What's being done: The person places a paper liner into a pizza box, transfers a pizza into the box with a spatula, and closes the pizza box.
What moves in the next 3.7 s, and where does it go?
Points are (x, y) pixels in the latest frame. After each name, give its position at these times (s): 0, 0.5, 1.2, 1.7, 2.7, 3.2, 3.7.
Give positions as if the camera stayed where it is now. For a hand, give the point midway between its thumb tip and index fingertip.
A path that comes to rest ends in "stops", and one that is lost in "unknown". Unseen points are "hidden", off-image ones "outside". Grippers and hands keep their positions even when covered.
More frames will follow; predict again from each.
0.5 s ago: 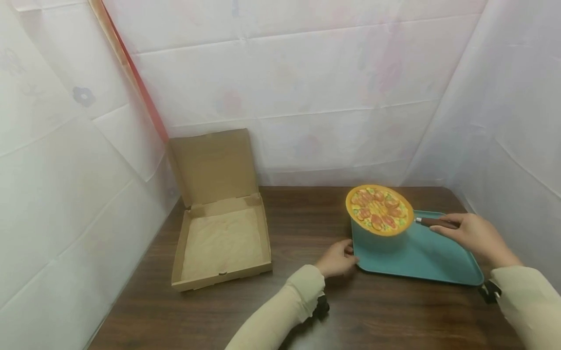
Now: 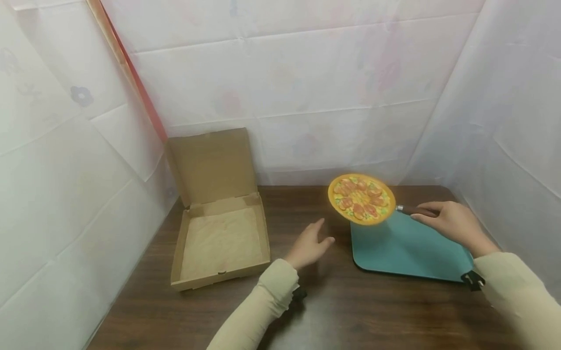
left hand: (321, 228) (294, 224) (241, 216) (233, 218) (263, 220) (275, 215) (285, 212)

